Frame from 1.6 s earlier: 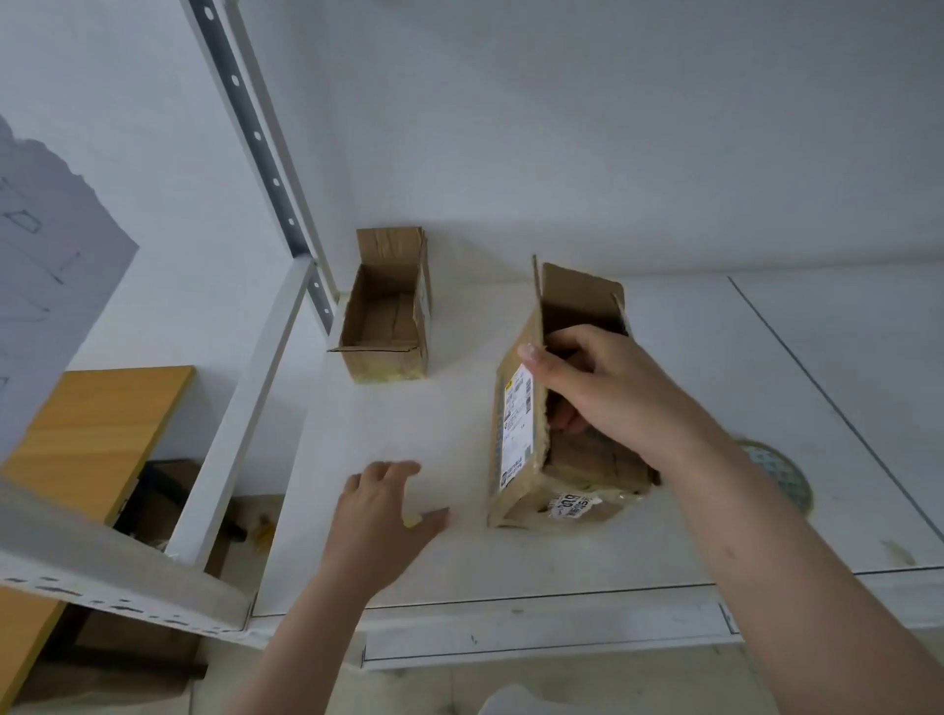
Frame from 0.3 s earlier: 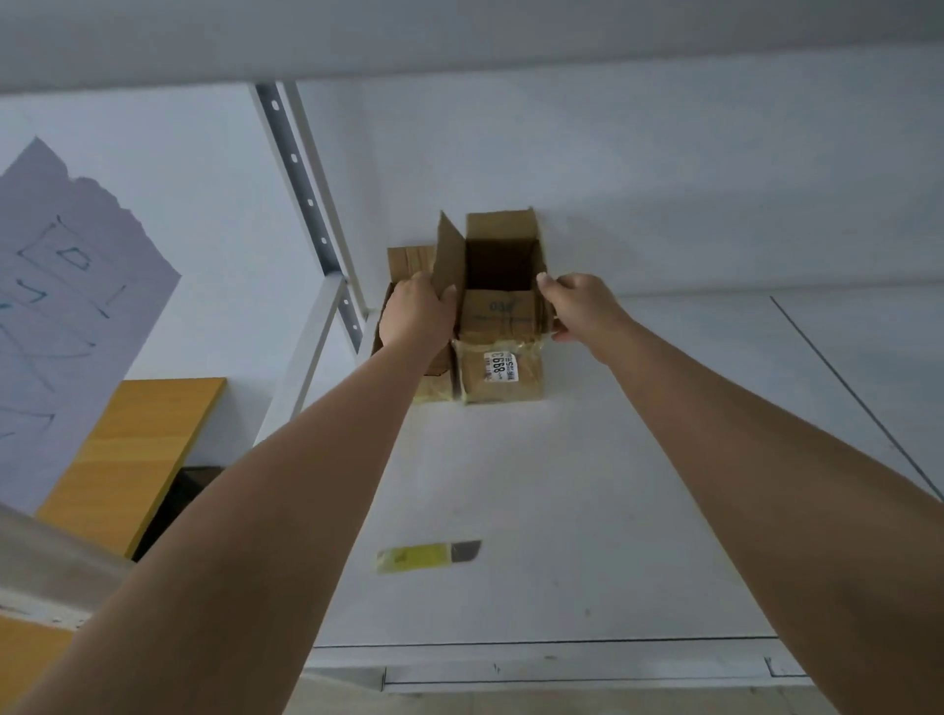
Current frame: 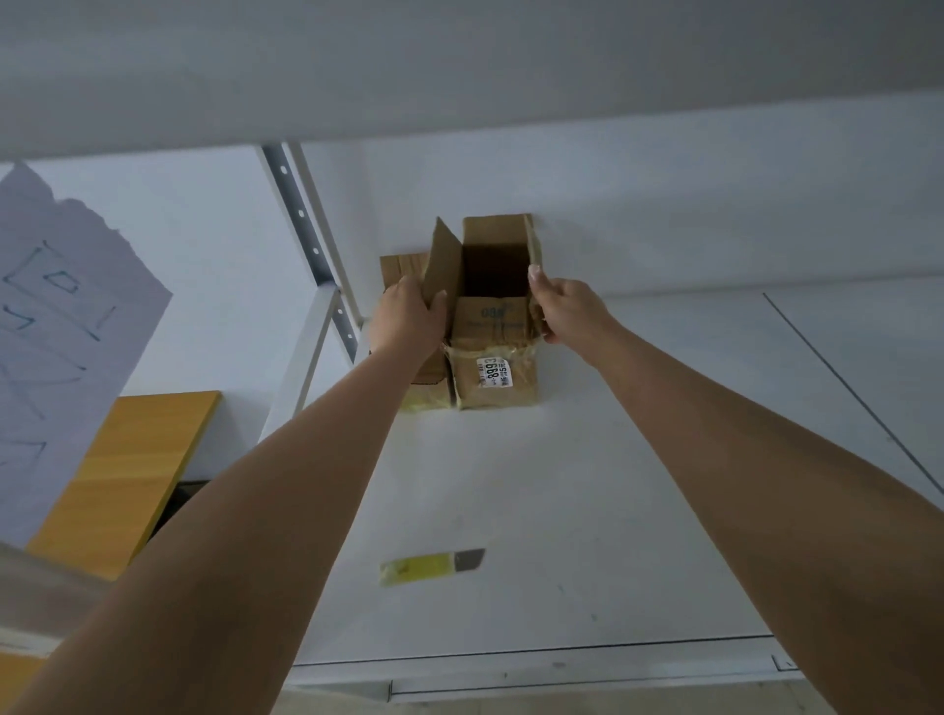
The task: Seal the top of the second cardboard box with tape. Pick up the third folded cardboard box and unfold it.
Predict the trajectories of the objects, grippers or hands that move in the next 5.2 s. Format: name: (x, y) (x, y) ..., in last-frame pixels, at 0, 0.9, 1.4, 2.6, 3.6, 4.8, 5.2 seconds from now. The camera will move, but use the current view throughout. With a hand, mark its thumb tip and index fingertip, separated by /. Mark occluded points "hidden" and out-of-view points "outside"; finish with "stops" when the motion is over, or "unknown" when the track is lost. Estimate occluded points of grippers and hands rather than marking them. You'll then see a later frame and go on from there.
printed cardboard box with 0967 label: hidden outside outside outside outside (783, 369) (714, 346)
left hand: (438, 290)/(421, 298) (758, 412)/(759, 368) outside outside outside (761, 374)/(697, 369) (657, 356)/(612, 338)
right hand: (527, 265)/(540, 320) (816, 446)/(849, 426) outside outside outside outside (898, 327)/(874, 339)

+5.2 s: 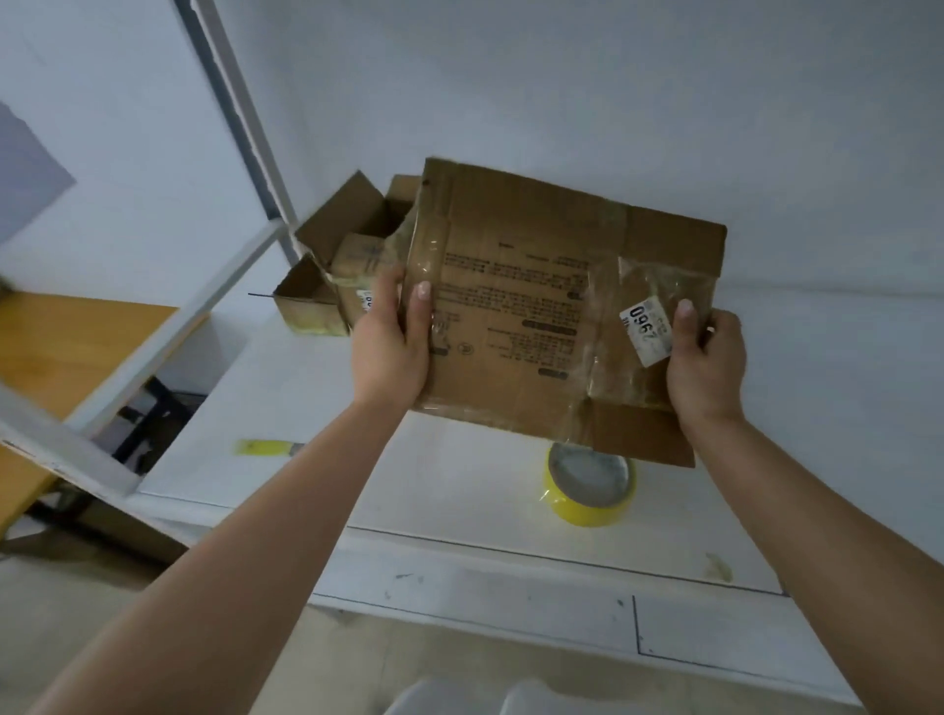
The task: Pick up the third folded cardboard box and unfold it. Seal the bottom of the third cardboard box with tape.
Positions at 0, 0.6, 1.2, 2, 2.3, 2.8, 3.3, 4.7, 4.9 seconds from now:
printed cardboard box with 0967 label: (561, 310) (414, 332) (396, 350) (395, 388) (404, 391) (415, 390) (427, 396) (431, 453) (388, 441)
yellow tape roll: (590, 482) (590, 482) (590, 482) (590, 482) (590, 482) (548, 470) (573, 474) (355, 360) (359, 355)
left hand: (420, 280)/(409, 268) (259, 241)/(307, 275) (294, 285)/(309, 296) (284, 259)/(353, 265) (334, 293)/(340, 286) (349, 302)/(351, 281) (370, 318)/(380, 310) (377, 333)/(404, 346) (320, 275)/(410, 327)
right hand: (688, 301)/(689, 318) (531, 337)/(536, 351) (504, 341)/(492, 324) (478, 325)/(492, 329) (528, 336)/(490, 332) (563, 450)/(569, 437) (561, 485)/(566, 488) (373, 317)/(403, 335) (374, 313)/(399, 334)

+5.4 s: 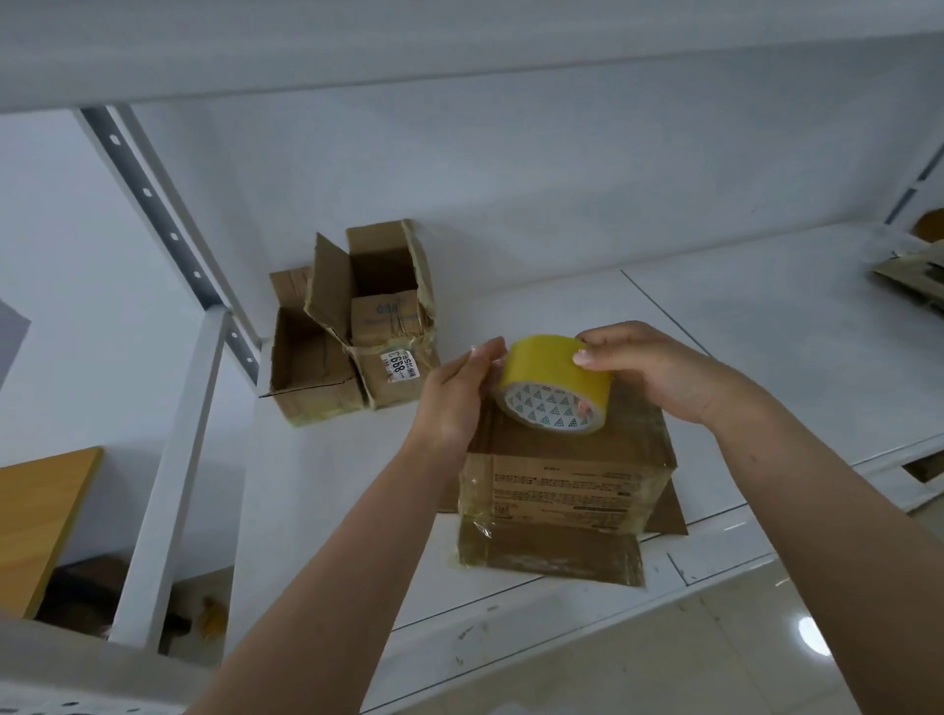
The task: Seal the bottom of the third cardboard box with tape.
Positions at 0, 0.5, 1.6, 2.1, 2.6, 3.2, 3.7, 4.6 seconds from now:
yellow tape roll: (553, 385) (604, 393) (588, 396) (571, 388) (711, 412) (719, 471) (677, 457) (644, 446)
yellow utility knife: (386, 545) (386, 545) (386, 545) (386, 545) (386, 545) (386, 545) (382, 501) (374, 395)
left hand: (488, 347)/(513, 345) (438, 358)/(457, 350) (446, 386)/(453, 394) (576, 473)/(542, 359) (582, 475)/(534, 355) (583, 472)/(538, 357) (543, 387)/(543, 364) (389, 393)/(394, 424)
right hand: (559, 354)/(561, 379) (548, 331)/(584, 373) (522, 338)/(562, 366) (581, 337)/(567, 370) (628, 352)/(680, 385) (649, 409)/(689, 443) (603, 391)/(653, 431) (570, 399)/(627, 418)

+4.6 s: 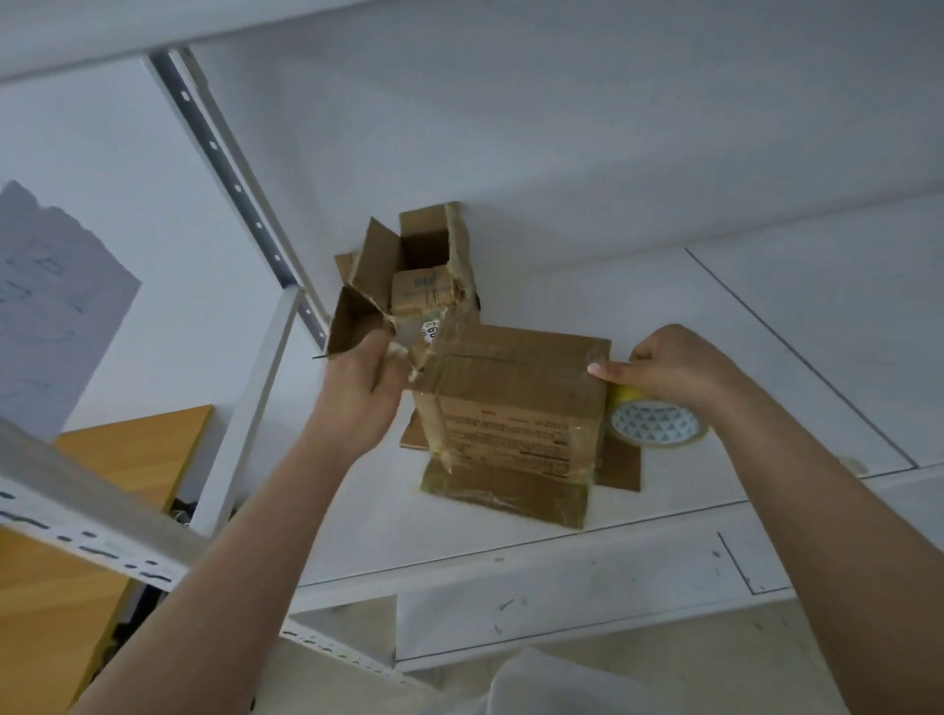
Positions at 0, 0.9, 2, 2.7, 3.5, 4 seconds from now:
printed cardboard box with 0967 label: (512, 420) (499, 439) (484, 428) (455, 454) (428, 441) (428, 441)
yellow tape roll: (656, 413) (662, 450) (672, 459) (610, 438) (576, 443) (553, 428)
yellow utility knife: (398, 354) (590, 374) (588, 346) (494, 417) (446, 381) (326, 392)
left hand: (400, 346)/(404, 374) (583, 370)/(567, 401) (592, 375)/(557, 360) (531, 455)/(526, 401) (521, 372)/(496, 407) (384, 390)/(361, 434)
right hand: (582, 364)/(644, 385) (615, 402)/(610, 400) (641, 396)/(653, 404) (566, 379)/(576, 383) (504, 386)/(522, 388) (489, 367)/(495, 369)

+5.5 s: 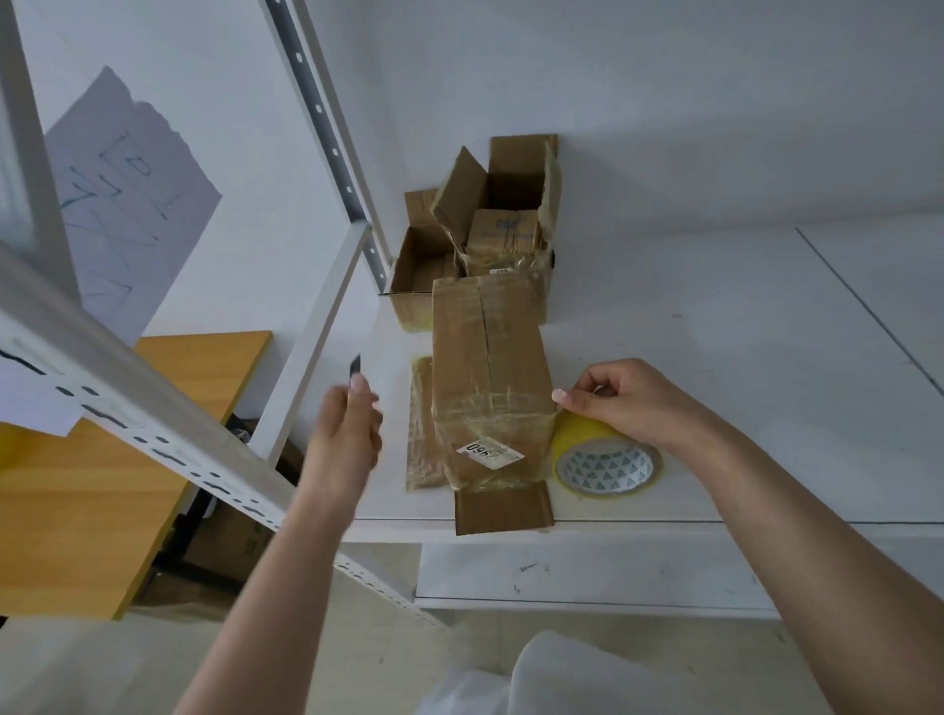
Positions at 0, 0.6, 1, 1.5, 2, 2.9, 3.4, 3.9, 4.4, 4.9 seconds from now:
printed cardboard box with 0967 label: (490, 398) (488, 403) (491, 404) (495, 402) (503, 406) (494, 387) (494, 387) (494, 387) (479, 387) (470, 382)
yellow tape roll: (605, 456) (600, 452) (657, 465) (683, 456) (721, 486) (700, 445) (688, 381) (687, 403) (659, 408) (659, 408)
yellow utility knife: (356, 373) (539, 326) (540, 333) (595, 394) (577, 355) (619, 332) (611, 358) (395, 348) (423, 414) (384, 392)
left hand: (363, 372)/(384, 405) (532, 324)/(529, 375) (535, 328)/(527, 379) (600, 380)/(559, 413) (583, 349)/(554, 395) (704, 367)/(646, 366) (656, 378)/(666, 402) (441, 342)/(446, 339) (478, 432)/(458, 359) (441, 403)/(432, 348)
right hand: (554, 389)/(567, 409) (590, 406)/(571, 401) (594, 423)/(590, 404) (621, 393)/(631, 399) (665, 410)/(677, 425) (671, 360)/(674, 373) (695, 338)/(705, 319) (664, 410)/(695, 379) (494, 428)/(505, 347) (501, 411)/(507, 340)

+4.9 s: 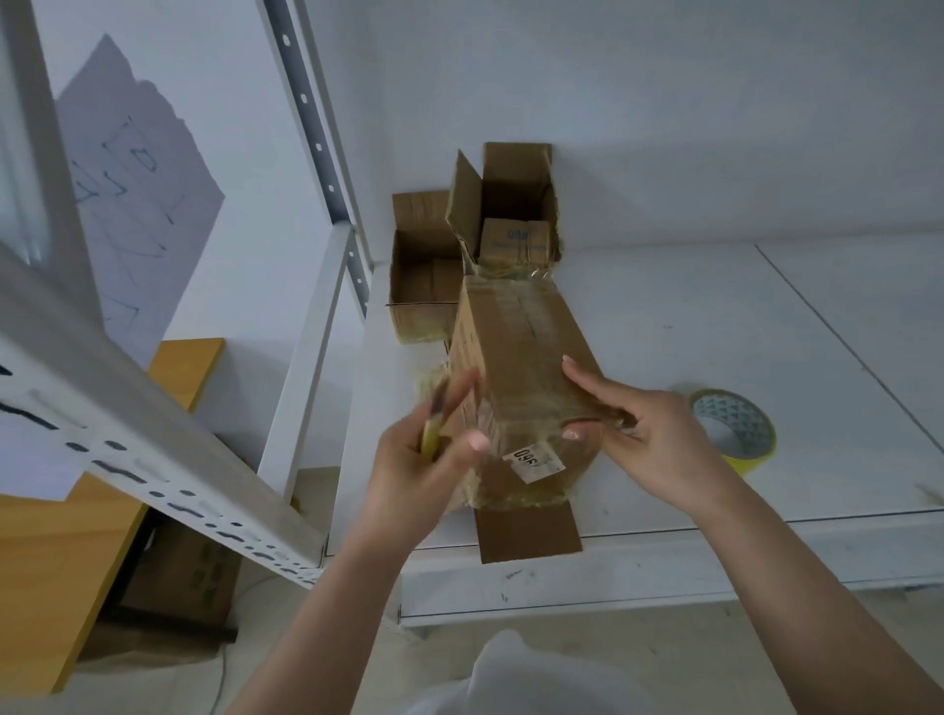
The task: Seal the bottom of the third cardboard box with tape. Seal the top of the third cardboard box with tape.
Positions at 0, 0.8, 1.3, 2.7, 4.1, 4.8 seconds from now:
printed cardboard box with 0967 label: (521, 405) (514, 424) (505, 416) (516, 408) (531, 430) (537, 429)
yellow tape roll: (732, 431) (732, 431) (732, 431) (732, 431) (722, 422) (702, 366)
yellow utility knife: (434, 420) (438, 387) (402, 357) (356, 381) (551, 310) (552, 303)
left hand: (504, 432)/(479, 370) (490, 373)/(485, 346) (449, 341)/(453, 327) (396, 370)/(385, 365) (582, 331)/(562, 285) (585, 296)/(562, 326)
right hand: (563, 437)/(558, 361) (578, 385)/(613, 402) (560, 362)/(573, 329) (627, 304)/(622, 308) (666, 423)/(684, 410) (692, 362)/(700, 382)

